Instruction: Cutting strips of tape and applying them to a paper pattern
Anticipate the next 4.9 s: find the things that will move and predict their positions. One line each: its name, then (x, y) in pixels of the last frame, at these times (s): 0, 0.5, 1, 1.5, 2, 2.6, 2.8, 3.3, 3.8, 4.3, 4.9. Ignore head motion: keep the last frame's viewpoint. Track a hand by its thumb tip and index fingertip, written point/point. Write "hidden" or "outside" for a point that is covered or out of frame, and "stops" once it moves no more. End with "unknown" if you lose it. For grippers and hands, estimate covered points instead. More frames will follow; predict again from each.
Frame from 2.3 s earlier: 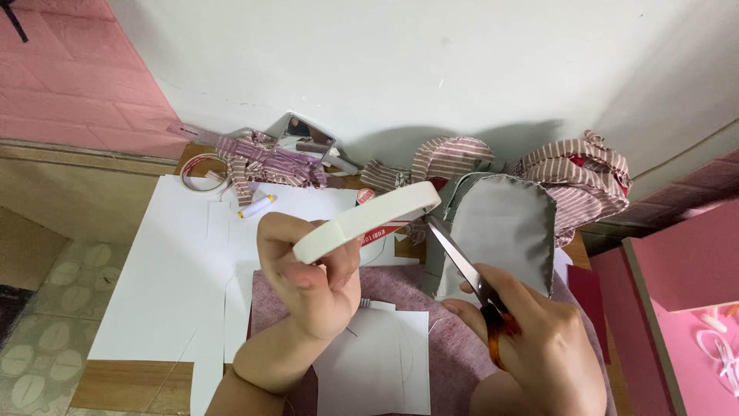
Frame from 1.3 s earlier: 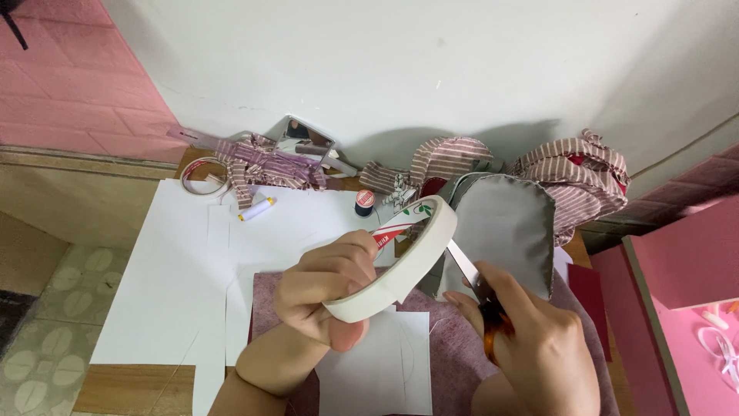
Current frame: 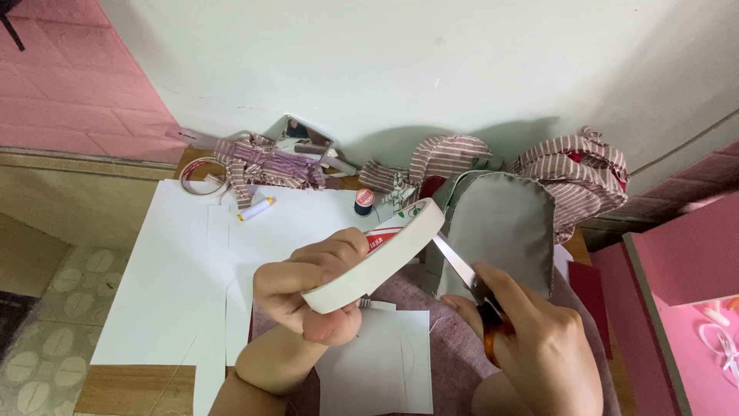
white double-sided tape roll: (374, 255) (374, 253) (364, 248) (345, 191) (351, 186) (353, 183) (356, 182) (362, 190) (365, 192) (370, 193) (391, 189)
scissors with orange and black handles: (480, 291) (482, 291) (488, 289) (472, 301) (432, 311) (460, 296) (458, 291) (456, 293) (453, 294) (452, 293) (440, 281)
left hand: (318, 334)/(326, 285) (337, 302)/(320, 294) (309, 315)/(311, 275) (265, 221)/(302, 212) (265, 205)/(307, 207) (261, 201)/(312, 209) (266, 197)/(315, 217) (270, 194)/(318, 223) (272, 194)/(320, 227) (273, 193)/(319, 224) (307, 204)/(344, 214)
right hand: (453, 306)/(475, 275) (457, 305)/(476, 275) (473, 304)/(486, 275) (450, 316)/(467, 284) (424, 327)/(418, 283) (439, 315)/(451, 267) (453, 316)/(460, 272) (460, 324)/(458, 275) (458, 327)/(455, 272) (456, 327)/(452, 274) (464, 318)/(451, 273)

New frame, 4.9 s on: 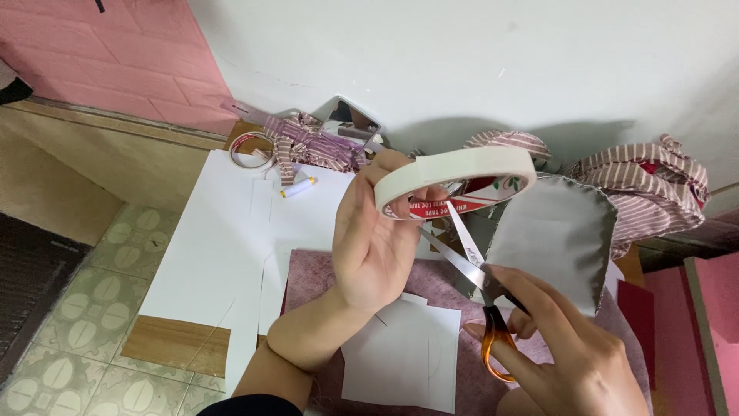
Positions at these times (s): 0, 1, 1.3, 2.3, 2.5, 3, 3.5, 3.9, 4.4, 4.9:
white double-sided tape roll: (455, 183) (459, 255) (458, 263) (454, 270) (454, 270) (466, 273) (465, 270) (452, 224) (459, 168) (470, 178)
scissors with orange and black handles: (486, 283) (478, 307) (480, 312) (495, 325) (497, 326) (495, 323) (492, 320) (493, 297) (535, 280) (552, 269)
left hand: (365, 189)/(402, 203) (376, 207)/(404, 243) (376, 212)/(406, 250) (371, 212)/(408, 250) (373, 209)/(405, 251) (384, 217)/(423, 256) (381, 219)/(421, 256) (366, 205)/(399, 218) (404, 213)/(438, 210) (441, 246)/(453, 226)
right hand: (506, 326)/(500, 277) (522, 346)/(507, 360) (519, 333)/(517, 364) (503, 323)/(529, 355) (513, 321)/(534, 365) (526, 324)/(490, 305) (520, 326)/(485, 294) (522, 316)/(494, 274) (523, 312)/(553, 261) (548, 298)/(568, 262)

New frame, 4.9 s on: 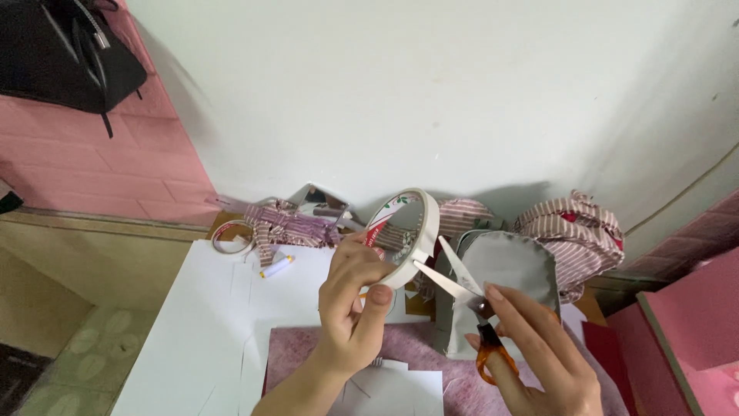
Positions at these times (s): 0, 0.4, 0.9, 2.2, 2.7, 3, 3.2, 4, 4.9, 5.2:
white double-sided tape roll: (401, 238) (406, 238) (418, 240) (470, 300) (471, 294) (460, 285) (457, 286) (451, 284) (403, 247) (434, 276)
scissors with orange and black handles: (483, 305) (482, 305) (485, 302) (540, 312) (557, 304) (535, 294) (522, 297) (523, 297) (494, 274) (544, 302)
left hand: (383, 292)/(397, 278) (385, 288)/(402, 276) (392, 289)/(408, 281) (451, 276)/(455, 302) (437, 267)/(461, 256) (450, 282)/(457, 256) (456, 291)/(463, 265) (454, 285)/(461, 256) (401, 241)/(405, 233) (425, 276)/(430, 261)
right hand: (488, 333)/(489, 296) (480, 329)/(488, 298) (484, 329)/(492, 295) (489, 307)/(524, 311) (501, 294)/(540, 311) (488, 288)/(524, 298) (477, 291)/(503, 291) (479, 288)/(510, 295) (460, 295)/(475, 258) (506, 293)/(527, 286)

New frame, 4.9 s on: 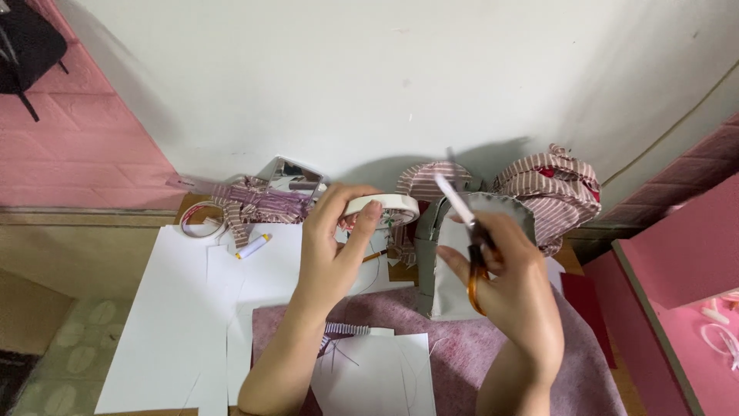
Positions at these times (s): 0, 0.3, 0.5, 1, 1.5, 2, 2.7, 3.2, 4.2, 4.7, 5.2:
white double-sided tape roll: (379, 211) (413, 240) (453, 264) outside (400, 385) (403, 386) (406, 384) (406, 386) (412, 361) (416, 361) (431, 354)
scissors with orange and black handles: (476, 232) (526, 257) (566, 254) (497, 334) (465, 356) (465, 356) (456, 373) (454, 371) (459, 366) (461, 365) (474, 371)
left hand: (375, 206)/(381, 197) (403, 241)/(408, 224) (447, 246)/(452, 239) (399, 411)/outside (373, 364)/(383, 358) (378, 371)/(384, 359) (401, 385)/(402, 364) (399, 383)/(400, 364) (386, 367)/(398, 355) (389, 368)/(397, 345) (411, 359)/(417, 337)
right hand: (442, 256)/(456, 217) (488, 250)/(509, 242) (512, 251)/(544, 254) (449, 343)/(471, 322) (443, 382)/(469, 333) (450, 367)/(470, 334) (436, 382)/(450, 356) (433, 383)/(447, 358) (439, 370)/(454, 351) (440, 370)/(458, 350) (448, 372)/(468, 352)

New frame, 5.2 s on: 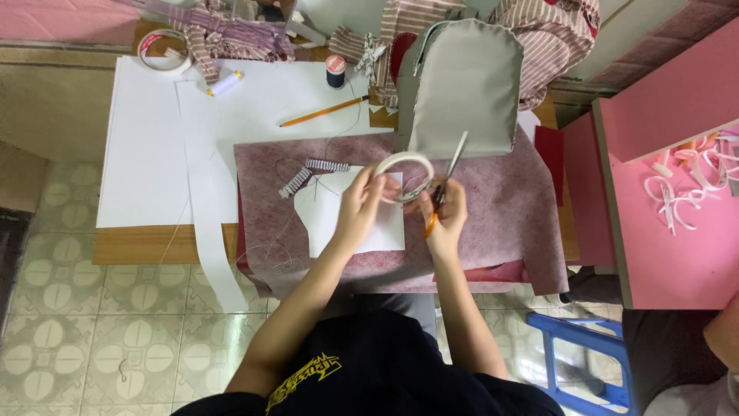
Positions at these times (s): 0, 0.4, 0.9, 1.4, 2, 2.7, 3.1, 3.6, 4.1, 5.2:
white double-sided tape roll: (403, 177) (446, 159) (443, 162) (452, 165) (446, 166) (439, 166) (428, 168) (415, 152) (397, 138) (237, 195)
scissors with orange and black handles: (440, 192) (459, 189) (456, 190) (462, 191) (460, 192) (456, 191) (451, 189) (443, 187) (439, 184) (420, 191)
left hand: (385, 180)/(392, 164) (427, 148)/(436, 134) (421, 150)/(430, 139) (431, 157)/(443, 147) (426, 155)/(438, 150) (424, 158)/(434, 151) (410, 163)/(420, 153) (390, 144)/(402, 133) (373, 130)/(384, 119) (204, 195)/(214, 182)
right hand: (417, 192)/(437, 177) (443, 186)/(463, 174) (443, 186)/(461, 175) (449, 184)/(467, 174) (447, 186)/(465, 175) (442, 185)/(459, 173) (435, 187)/(452, 172) (425, 185)/(444, 168) (415, 198)/(444, 171) (410, 204)/(428, 182)

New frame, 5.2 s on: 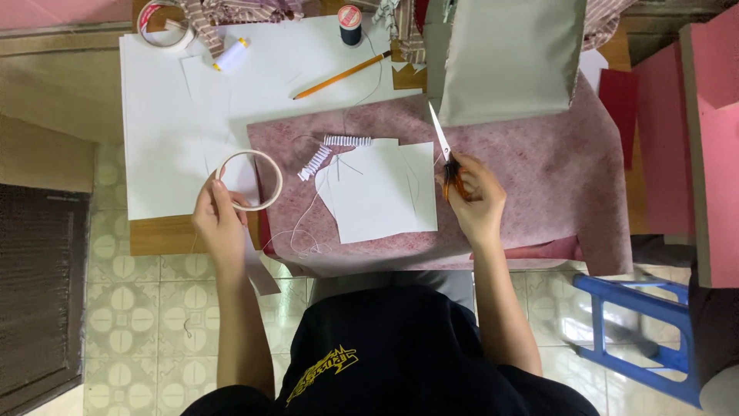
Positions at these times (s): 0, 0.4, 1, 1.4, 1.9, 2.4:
left hand: (215, 184)/(224, 169) (222, 183)/(206, 169) (360, 217)/(373, 208) (384, 175)/(386, 156) (351, 157)/(358, 134) (340, 158)/(337, 133)
right hand: (438, 179)/(458, 154) (435, 184)/(449, 161) (430, 182)/(443, 163) (448, 179)/(450, 153) (443, 175)/(450, 152) (457, 183)/(446, 157)

